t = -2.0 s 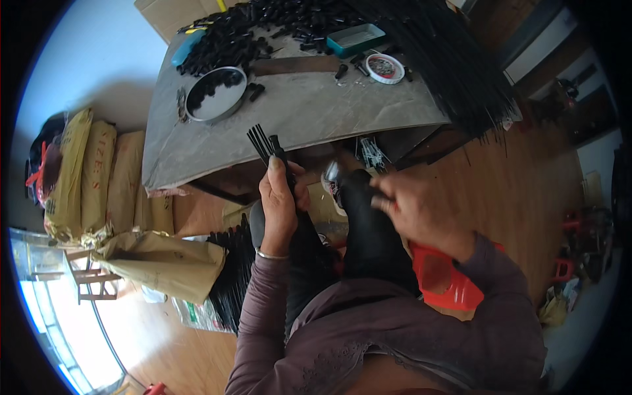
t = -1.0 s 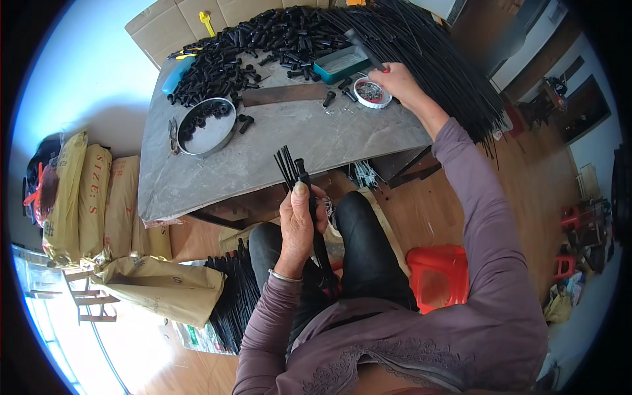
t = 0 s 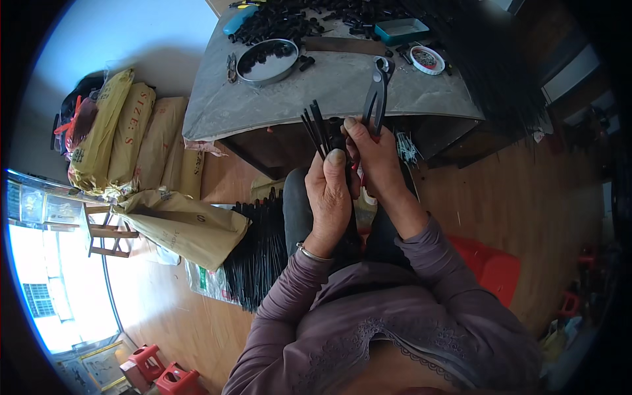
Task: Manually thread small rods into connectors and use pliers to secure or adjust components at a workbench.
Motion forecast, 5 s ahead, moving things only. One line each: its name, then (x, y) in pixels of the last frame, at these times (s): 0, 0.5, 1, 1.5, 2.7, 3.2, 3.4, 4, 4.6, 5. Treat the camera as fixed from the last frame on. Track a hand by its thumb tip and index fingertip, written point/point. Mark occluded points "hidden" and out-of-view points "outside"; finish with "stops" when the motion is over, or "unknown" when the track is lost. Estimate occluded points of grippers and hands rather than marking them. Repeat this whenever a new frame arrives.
red-handled pliers: (374, 118) (383, 126) (379, 118) (379, 121) (375, 133) (371, 144) (375, 128) (399, 199) (400, 193) (404, 194)
left hand: (330, 149)/(350, 136) (326, 142)/(348, 134) (340, 145)/(358, 143) (319, 138)/(347, 134) (322, 136)/(350, 137) (323, 134)/(353, 138) (317, 129)/(354, 140) (324, 129)/(363, 153) (324, 131)/(362, 157) (320, 127)/(358, 153)
right hand: (348, 120)/(342, 130) (360, 125)/(349, 137) (353, 119)/(353, 127) (357, 127)/(353, 137) (354, 145)/(350, 156) (349, 147)/(352, 149) (358, 145)/(355, 144) (390, 216)/(382, 215) (389, 208)/(390, 211) (394, 209)/(388, 210)

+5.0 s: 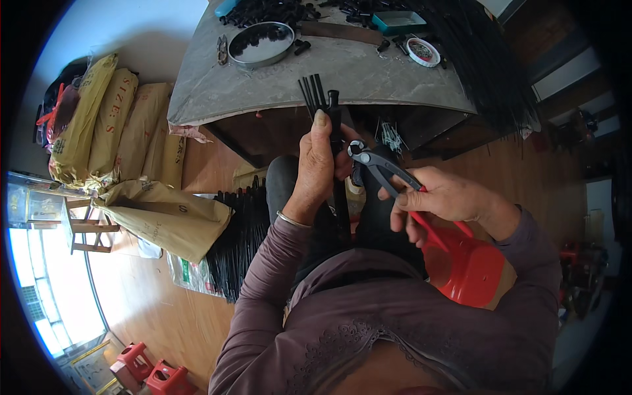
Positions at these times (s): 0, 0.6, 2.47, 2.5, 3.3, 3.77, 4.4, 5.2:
red-handled pliers: (403, 183) (406, 163) (388, 76) stops
black rod bundle with connector: (338, 180) (348, 178) (352, 178) (352, 178) (351, 155) (336, 150) (339, 139) (345, 162)
left hand: (319, 112)/(355, 140) (332, 108)/(363, 136) (353, 140)/(352, 132) (353, 141)/(351, 133) (348, 108)/(351, 120) (268, 40)/(265, 39) (310, 62)/(306, 64) (309, 102)/(327, 100)
right hand: (395, 198)/(386, 199) (404, 180)/(405, 170) (350, 158)/(354, 152) (350, 157)/(353, 152) (349, 146)/(351, 146) (336, 137)/(335, 135) (332, 123)/(329, 122) (329, 139)/(327, 143)

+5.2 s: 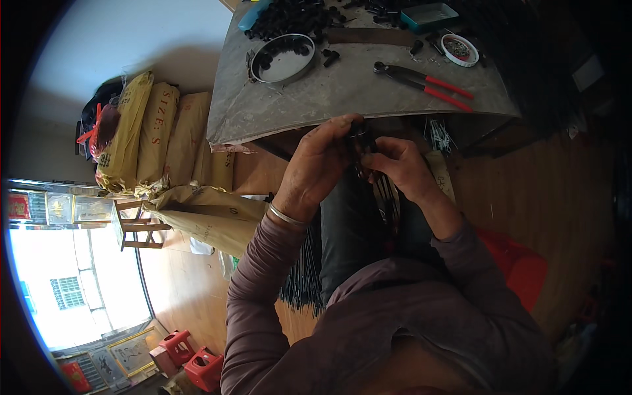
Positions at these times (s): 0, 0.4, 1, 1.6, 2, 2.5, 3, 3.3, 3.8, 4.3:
black rod bundle with connector: (379, 183) (381, 184) (381, 184) (382, 183) (386, 182) (381, 178) (374, 170) (370, 180) (365, 193) (338, 197)
small black plastic cap: (357, 127) (356, 124) (358, 129) (363, 126) (369, 129) (364, 124) (354, 131) (347, 145) (339, 158) (317, 162)
left hand: (339, 123)/(358, 119) (342, 114)/(353, 119) (350, 117)/(352, 125) (364, 135)/(361, 118) (365, 143)/(366, 126) (351, 125)/(369, 119) (365, 142)/(359, 128) (358, 154)/(354, 140) (365, 170)/(354, 161) (302, 159)/(337, 162)
right hand: (364, 158)/(363, 162) (366, 160)/(364, 162) (365, 160)/(366, 163) (377, 149)/(374, 155) (376, 155)/(374, 163) (372, 156)/(377, 160) (379, 151)/(381, 152) (367, 161)/(366, 165) (359, 173)/(361, 178) (332, 157)/(340, 148)

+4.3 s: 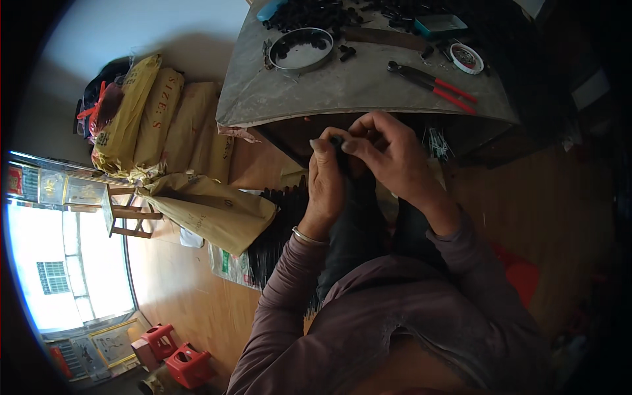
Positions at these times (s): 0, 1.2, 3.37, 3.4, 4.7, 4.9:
red-handled pliers: (433, 84) (429, 77) (410, 166) (410, 173) (405, 174) (450, 67)
black rod bundle with connector: (354, 178) (352, 180) (358, 198) (356, 201) (355, 193) (362, 196)
small black plastic cap: (336, 142) (338, 149) (347, 163) (344, 165) (341, 158) (340, 163)
left hand: (324, 137)/(354, 145) (310, 140)/(358, 141) (312, 152)/(356, 163) (314, 150)/(359, 161) (310, 140)/(356, 152) (311, 140)/(359, 154)
right hand: (351, 138)/(358, 133) (432, 85)/(441, 82) (423, 187)/(411, 161) (422, 187)/(411, 163) (409, 173)/(407, 170) (453, 75)/(456, 66)

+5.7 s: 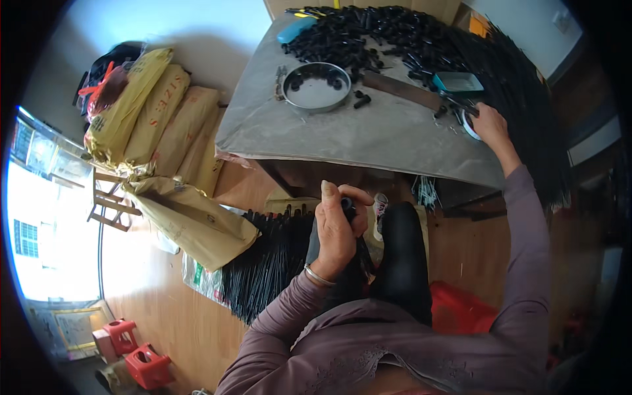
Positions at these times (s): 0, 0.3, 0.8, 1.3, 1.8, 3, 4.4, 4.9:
red-handled pliers: (468, 109) (472, 111) (477, 103) (396, 178) (373, 184) (372, 199) (380, 203) (373, 232)
black rod bundle with connector: (359, 242) (354, 250) (356, 257) (350, 256) (340, 260) stops
small black plastic cap: (347, 204) (340, 209) (347, 220) (341, 217) (329, 229) (331, 224) stops
left hand: (324, 183)/(366, 203) (315, 188)/(358, 207) (325, 202)/(366, 211) (329, 219)/(354, 206) (319, 230)/(337, 210) (315, 219)/(341, 203) (316, 218)/(343, 206) (309, 216)/(344, 212)
right hand: (472, 114)/(477, 112) (475, 116)/(481, 115) (482, 112)/(486, 107) (372, 188)/(374, 210) (337, 197)/(343, 208) (340, 220)/(337, 224) (338, 220)/(342, 220) (333, 245)/(334, 228)

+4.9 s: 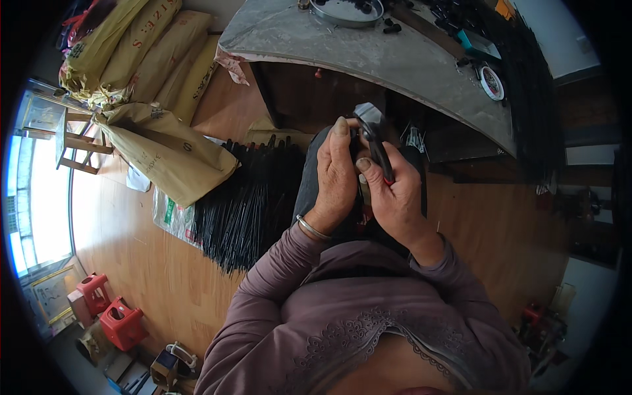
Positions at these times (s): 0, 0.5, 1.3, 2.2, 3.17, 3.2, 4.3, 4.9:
red-handled pliers: (382, 163) (406, 192) (425, 191) (442, 83) (453, 97) stops
black rod bundle with connector: (358, 178) (355, 180) (356, 187) (156, 87) (268, 194) (270, 193) hidden hidden
loose black rod bundle: hidden hidden hidden hidden (524, 79) (526, 81) (555, 52) outside
left hand: (335, 123)/(369, 128) (327, 104)/(372, 137) (344, 116)/(375, 152) unknown
right hand: (362, 159)/(362, 141) (398, 208)/(378, 191) (416, 204)/(410, 199) (432, 88)/(445, 78) (519, 73)/(522, 75) (521, 74)/(523, 75) (548, 24)/(547, 36) (463, 17)/(452, 28)

